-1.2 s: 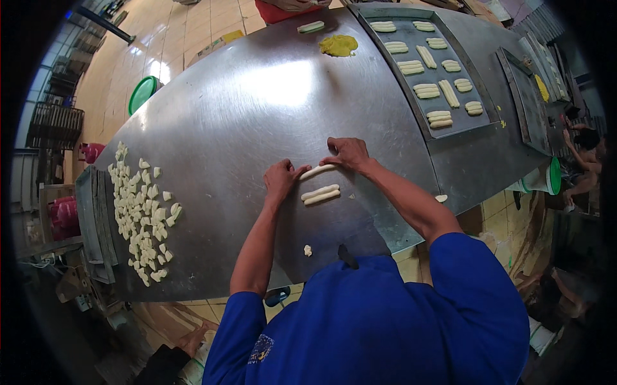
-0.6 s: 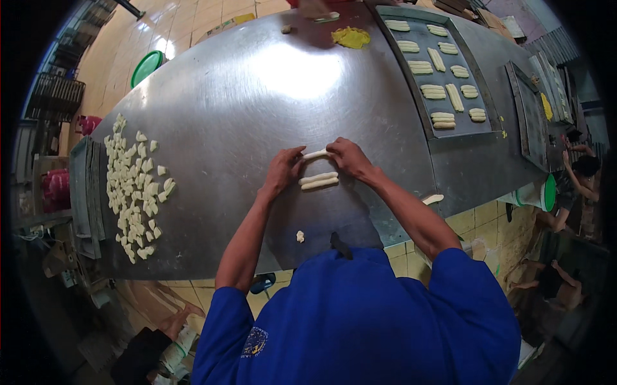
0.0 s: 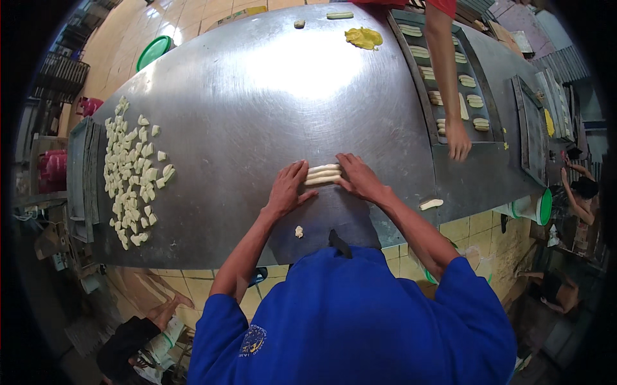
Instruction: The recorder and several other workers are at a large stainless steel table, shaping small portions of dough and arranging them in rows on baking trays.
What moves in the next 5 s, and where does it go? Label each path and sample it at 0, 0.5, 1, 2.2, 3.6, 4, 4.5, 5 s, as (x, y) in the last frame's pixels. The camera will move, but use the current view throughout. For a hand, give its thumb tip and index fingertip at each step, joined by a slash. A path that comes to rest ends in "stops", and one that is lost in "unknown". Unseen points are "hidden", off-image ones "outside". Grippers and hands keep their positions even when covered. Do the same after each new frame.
bundle of dough strips: (323, 176) (320, 174) (321, 171) (457, 62) (430, 42) stops
left hand: (312, 188)/(310, 166) (313, 185)/(309, 163) (313, 181)/(309, 160) (361, 149)/(346, 124) (357, 152)/(345, 125) unknown
right hand: (339, 174)/(335, 157) (323, 171)/(328, 164) (324, 168)/(327, 159) (461, 60)/(460, 61) (435, 74)/(444, 81) (450, 61)/(450, 66) (449, 74)/(447, 77) (399, 86)/(394, 81)

